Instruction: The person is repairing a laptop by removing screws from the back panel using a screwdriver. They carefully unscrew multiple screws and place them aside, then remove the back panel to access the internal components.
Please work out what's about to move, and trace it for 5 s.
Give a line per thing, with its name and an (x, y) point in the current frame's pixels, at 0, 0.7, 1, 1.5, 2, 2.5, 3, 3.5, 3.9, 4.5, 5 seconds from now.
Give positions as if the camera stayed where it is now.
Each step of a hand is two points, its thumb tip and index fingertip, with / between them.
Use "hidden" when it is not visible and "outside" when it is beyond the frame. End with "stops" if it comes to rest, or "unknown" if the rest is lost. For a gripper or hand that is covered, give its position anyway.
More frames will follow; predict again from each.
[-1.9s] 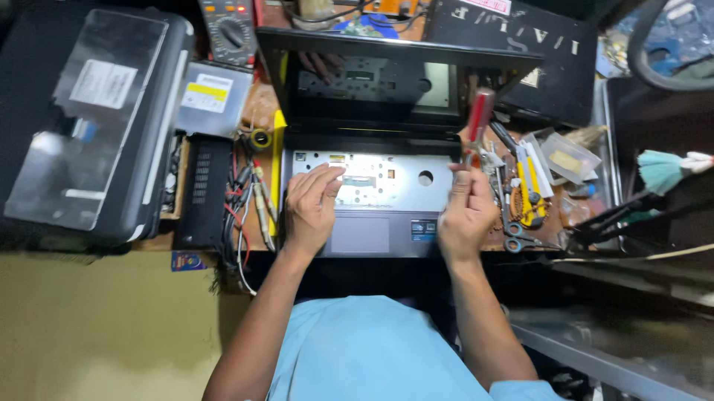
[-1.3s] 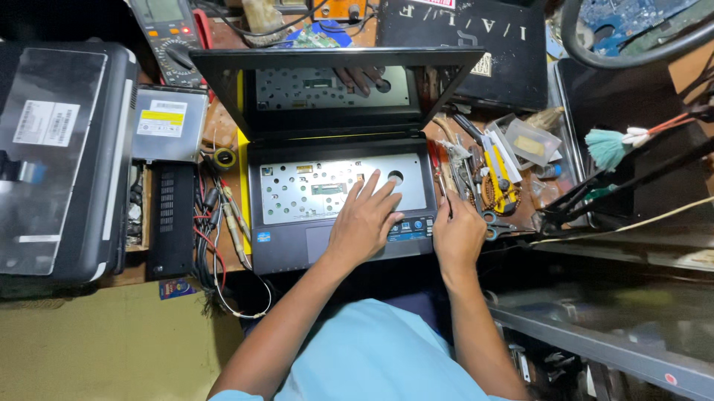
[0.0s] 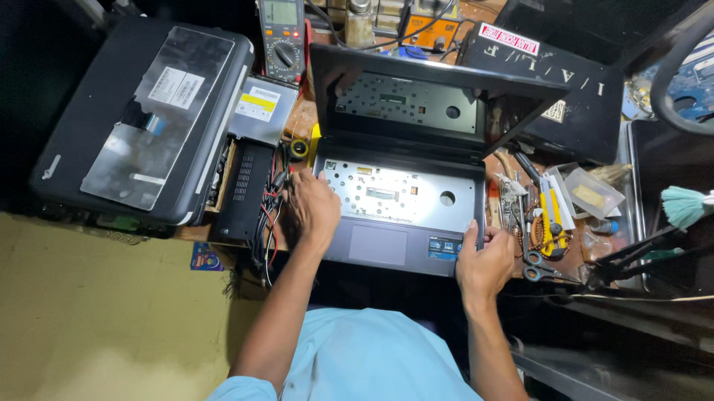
open dark laptop without keyboard: (402, 165) (393, 158) (393, 160) (391, 160) (398, 157) (398, 157) (398, 157) (398, 157) (398, 157) (396, 158) (403, 150)
silver optical drive with yellow label: (261, 110) (261, 110) (261, 110) (261, 110) (261, 110) (261, 110) (261, 142) (361, 179) (482, 222) (510, 202) (532, 196)
left hand: (322, 175)/(314, 177) (313, 171)/(305, 168) (315, 173)/(304, 157) (324, 176)/(321, 160) (286, 186)/(285, 171) (287, 198)/(274, 181) (273, 190)/(261, 185) (329, 203)/(335, 214) (447, 208)/(445, 193) (554, 82)/(534, 86) (528, 46)/(524, 60)
right hand: (474, 225)/(485, 234) (459, 224)/(473, 229) (456, 227)/(474, 225) (451, 223)/(475, 212) (302, 152)/(305, 154) (274, 135)/(280, 136) (283, 158)/(288, 164) (415, 186)/(418, 174) (508, 222)/(511, 209) (541, 206)/(546, 190) (569, 202)/(574, 187)

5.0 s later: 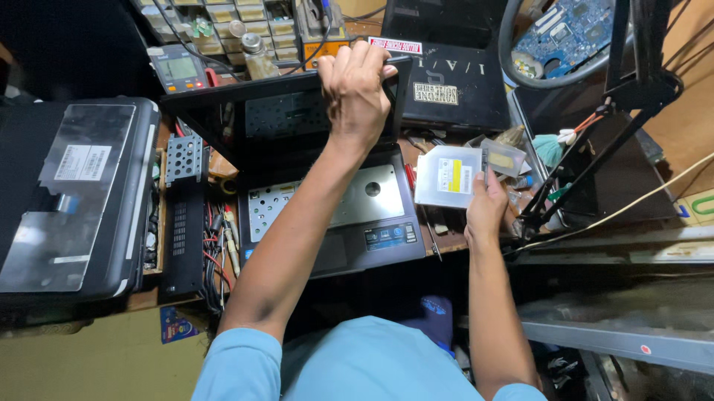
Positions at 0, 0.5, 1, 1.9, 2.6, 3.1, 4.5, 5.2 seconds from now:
silver optical drive with yellow label: (448, 177) (431, 186) (411, 193) hidden hidden hidden hidden hidden
left hand: (382, 57)/(383, 68) (384, 63)/(390, 72) (400, 67)/(393, 73) (292, 188)/(280, 173) (286, 211)/(256, 199) (281, 207)/(259, 197) (347, 209)/(350, 199) (347, 208)/(345, 199)
right hand: (479, 174)/(480, 160) (452, 179)/(458, 168) (417, 190)/(418, 177) (396, 193)/(407, 184) (395, 194)/(406, 190) (395, 190)/(405, 185) (384, 191)/(387, 190) (384, 193)/(387, 191)

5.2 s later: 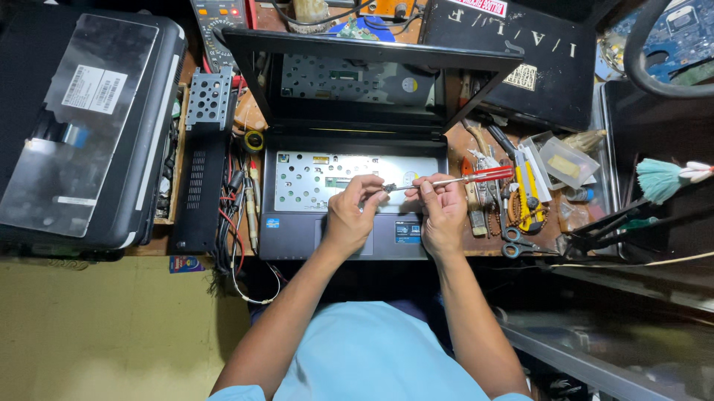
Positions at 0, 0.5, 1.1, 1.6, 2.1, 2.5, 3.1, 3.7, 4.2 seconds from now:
red-handled screwdriver: (464, 179) (465, 182) (466, 192) (473, 192) (474, 193) (474, 181) (433, 157) (397, 148) (393, 146)
left hand: (382, 191)/(382, 181) (378, 189)/(382, 183) (378, 186)/(380, 187) (372, 184)/(375, 193) (374, 189)/(378, 196) (369, 184)/(368, 169) (356, 186)/(365, 169) (377, 169)/(378, 162) (378, 167)/(391, 172)
right hand: (427, 182)/(430, 179) (422, 183)/(426, 181) (423, 186)/(427, 185) (436, 187)/(441, 187) (431, 187)/(436, 188) (428, 176)/(427, 175) (401, 163)/(396, 166) (373, 158)/(393, 171) (383, 143)/(386, 122)

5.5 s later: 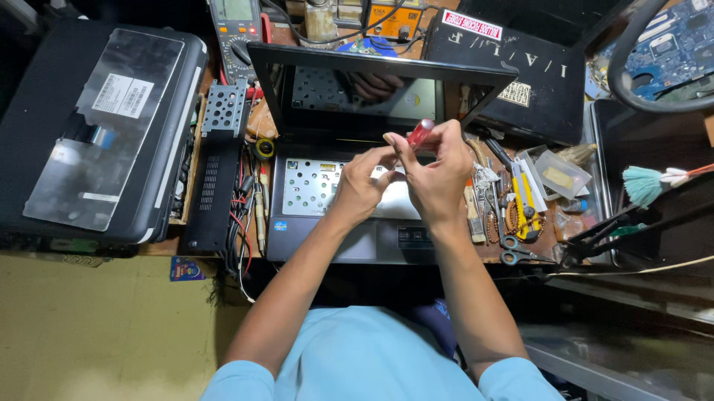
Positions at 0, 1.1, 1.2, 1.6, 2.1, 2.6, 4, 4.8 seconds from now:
left hand: (402, 172)/(404, 158) (389, 163)/(396, 173) (387, 167)/(396, 174) (389, 162)/(402, 170) (392, 166)/(397, 168) (394, 173)/(398, 165) (389, 164)/(394, 175) (389, 164)/(395, 173)
right hand: (391, 134)/(421, 142) (389, 142)/(390, 111) (388, 143)/(393, 127) (377, 140)/(396, 136) (383, 138)/(420, 143) (384, 139)/(414, 139) (391, 136)/(405, 109) (381, 136)/(405, 136)

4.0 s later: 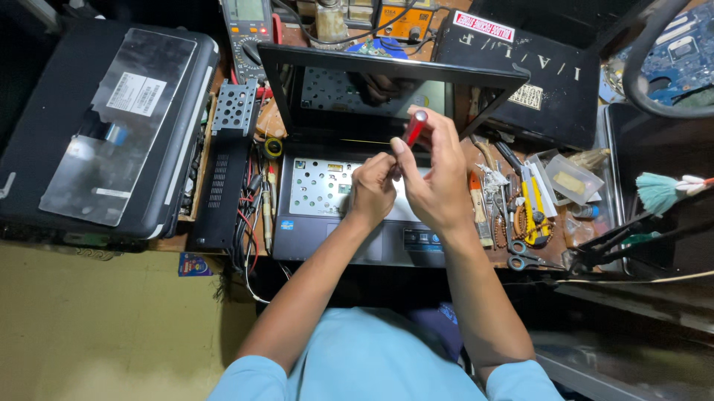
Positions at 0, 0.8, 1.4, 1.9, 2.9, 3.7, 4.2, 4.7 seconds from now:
red-handled screwdriver: (406, 146) (407, 146) (412, 153) (402, 147) (460, 197) (451, 200) stops
laptop keyboard with silver backing: (118, 126) (118, 126) (118, 126) (118, 126) (118, 126) (99, 134) (116, 131) (167, 179)
left hand: (396, 165)/(401, 176) (396, 166)/(402, 175) (402, 166)/(404, 178) (398, 174)/(405, 176) (397, 208)/(403, 208) (124, 185)/(115, 172) (78, 197)/(27, 188) (82, 244)/(86, 223)
right hand: (399, 138)/(413, 111) (389, 138)/(413, 138) (407, 143)/(407, 128) (394, 165)/(405, 143) (467, 220)/(469, 225) (213, 221)/(188, 185) (123, 255)/(84, 207) (176, 291)/(153, 249)

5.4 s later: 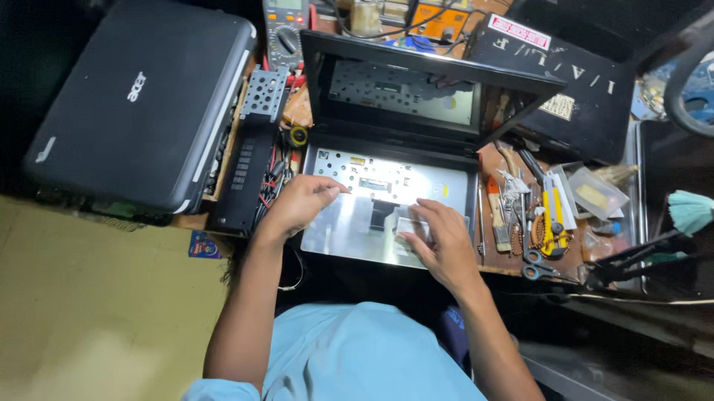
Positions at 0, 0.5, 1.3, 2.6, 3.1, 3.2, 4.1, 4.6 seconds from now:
left hand: (337, 189)/(347, 187) (349, 198)/(353, 193) (353, 212)/(373, 193) (374, 218)/(377, 197) (378, 217)/(379, 195) (379, 217)/(378, 194) (368, 219)/(377, 195) (363, 221)/(376, 195)
right hand: (402, 235)/(413, 208) (376, 235)/(387, 207) (377, 189)/(377, 185) (386, 214)/(379, 190) (388, 212)/(380, 189) (386, 213)/(380, 190) (389, 203)/(383, 186) (386, 197)/(384, 188)

